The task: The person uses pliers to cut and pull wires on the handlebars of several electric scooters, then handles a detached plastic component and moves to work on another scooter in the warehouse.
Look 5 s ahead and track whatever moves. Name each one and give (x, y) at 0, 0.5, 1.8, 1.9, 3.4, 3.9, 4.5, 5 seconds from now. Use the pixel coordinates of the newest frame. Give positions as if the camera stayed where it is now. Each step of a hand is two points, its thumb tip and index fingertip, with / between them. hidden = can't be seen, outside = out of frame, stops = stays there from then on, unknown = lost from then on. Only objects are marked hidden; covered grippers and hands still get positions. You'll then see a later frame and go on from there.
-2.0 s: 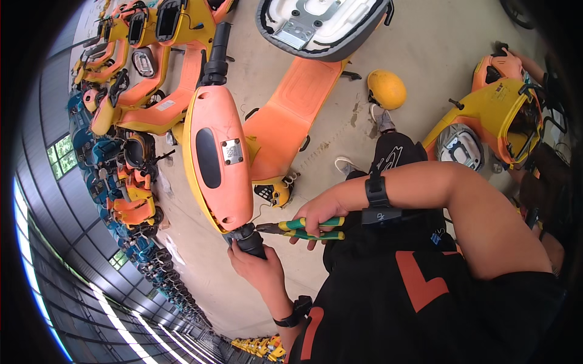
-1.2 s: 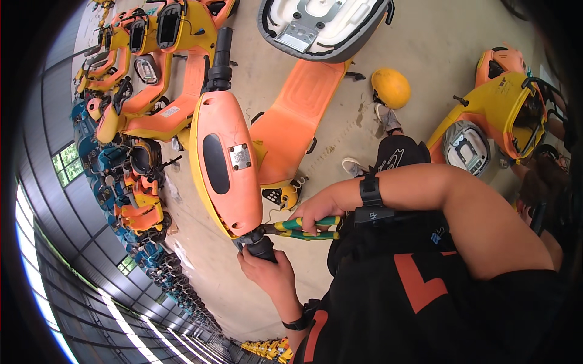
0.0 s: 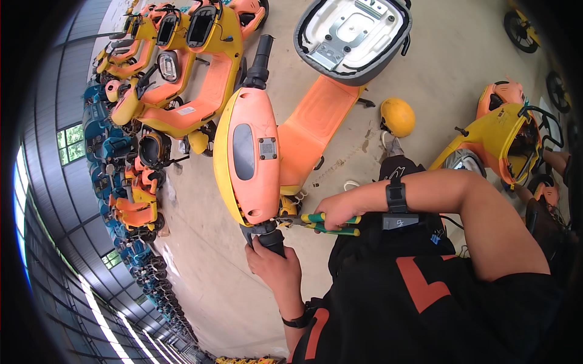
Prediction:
green and yellow pliers: (314, 222) (305, 230) (331, 226) (330, 226) (335, 205) (324, 212) (335, 207) (335, 205)
right hand: (334, 230)/(317, 229) (318, 235)/(297, 233) (335, 239)/(331, 239) (333, 237)/(329, 238) (356, 208)/(334, 209) (347, 211)/(323, 221) (359, 209)/(324, 209) (364, 208)/(324, 203)

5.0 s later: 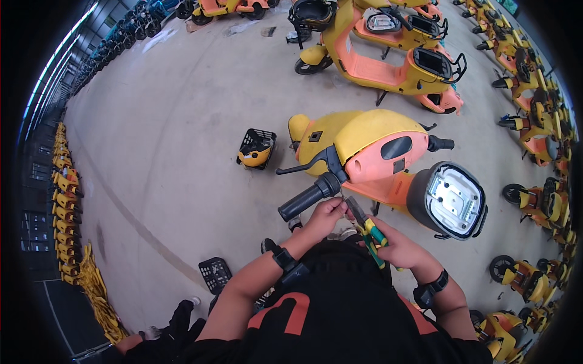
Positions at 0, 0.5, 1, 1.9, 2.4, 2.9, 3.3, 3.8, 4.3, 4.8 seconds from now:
green and yellow pliers: (369, 230) (365, 219) (372, 222) (365, 231) (377, 232) (367, 224) (359, 218) (352, 213) (344, 213) (349, 210)
left hand: (347, 205)/(352, 211) (351, 205)/(357, 209) (354, 205)/(359, 213) (359, 223)/(360, 215) (354, 209)/(358, 218) (356, 209)/(362, 208) (356, 211)/(362, 212) (359, 212)/(362, 211) stops
right hand: (380, 254)/(362, 220) (385, 233)/(367, 202) (387, 244)/(375, 208) (363, 244)/(375, 229) (395, 256)/(387, 251) (403, 239)/(399, 238) (396, 225)/(392, 227) (389, 214)/(371, 217) (375, 215)/(333, 213) (366, 212)/(337, 211)

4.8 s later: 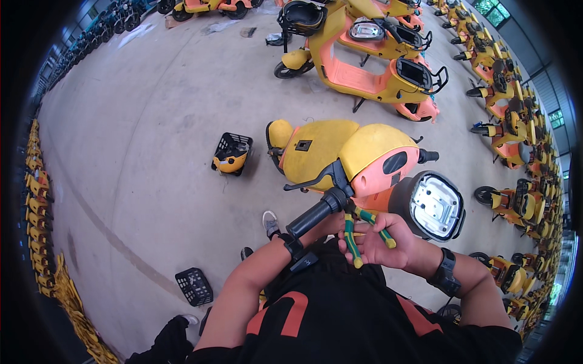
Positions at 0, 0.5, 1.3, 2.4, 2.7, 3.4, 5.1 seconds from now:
green and yellow pliers: (359, 226) (360, 231) (350, 236) (352, 239) (349, 239) (356, 240) (378, 231)
left hand: (355, 225)/(355, 221) (351, 219)/(352, 217) (336, 222)/(353, 233) (357, 231)/(362, 241) (355, 233)/(361, 244) (333, 218)/(346, 217) (354, 217)/(360, 223)
right hand: (377, 227)/(345, 226) (364, 237)/(350, 240) (351, 253)/(338, 249) (348, 250)/(340, 254) (346, 258)/(340, 253) (370, 266)/(338, 254) (410, 243)/(373, 247)

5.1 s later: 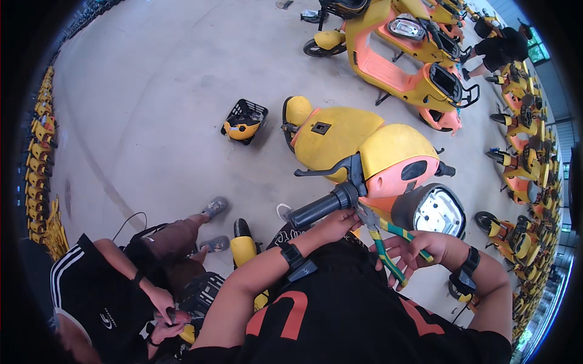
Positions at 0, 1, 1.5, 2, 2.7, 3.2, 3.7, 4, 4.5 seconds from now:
green and yellow pliers: (383, 237) (383, 200) (375, 195) (377, 193) (383, 194) (377, 205) (378, 208) (374, 206) (375, 190)
left hand: (359, 214)/(364, 221) (356, 197)/(360, 202) (346, 183)/(348, 184) (350, 181)/(351, 180) (353, 181)/(354, 185) (347, 197)/(352, 186) (347, 196)/(354, 183) (346, 192)/(353, 181) (354, 184)/(354, 182)
right hand: (412, 258)/(374, 252) (421, 197)/(387, 218) (404, 197)/(371, 203) (404, 195)/(372, 197) (415, 194)/(384, 198) (413, 211)/(374, 212) (410, 214)/(374, 211) (401, 216)/(370, 210) (396, 201)/(370, 189)

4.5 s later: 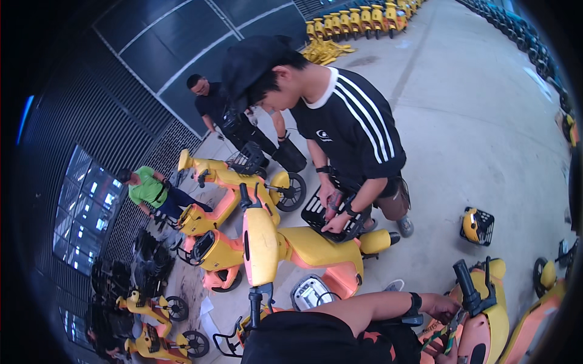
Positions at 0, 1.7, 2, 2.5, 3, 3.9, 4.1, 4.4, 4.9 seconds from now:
green and yellow pliers: (448, 339) (453, 332) (449, 341) (452, 338) (455, 339) (458, 335) (457, 336) (459, 336) (462, 342)
right hand: (438, 358)/(448, 335) (451, 357)/(449, 327) outside/(441, 338) outside/(449, 337) (454, 360)/(456, 335) (480, 334)/(476, 311) (477, 337)/(473, 315) (462, 348)/(459, 328) (464, 357)/(460, 340)

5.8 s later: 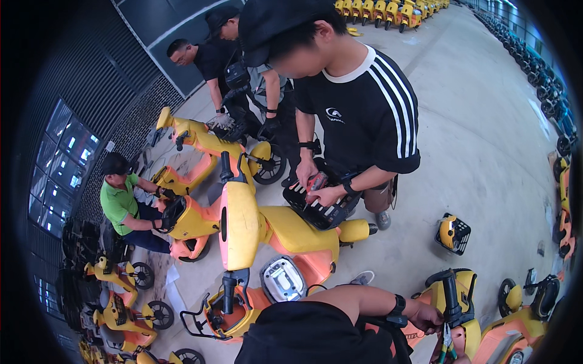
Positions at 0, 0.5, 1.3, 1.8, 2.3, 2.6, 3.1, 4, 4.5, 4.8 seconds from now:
green and yellow pliers: (447, 347) (444, 332) hidden hidden hidden hidden (446, 336) (440, 348) (439, 342) (438, 343)
right hand: (446, 359)/(442, 343) (444, 342)/(448, 327) (448, 334)/(455, 321) (446, 342)/(453, 329) (444, 348)/(452, 338) (444, 345)/(452, 337) (442, 356)/(450, 348) (432, 360)/(449, 345) outside/(444, 344) outside/(443, 344)

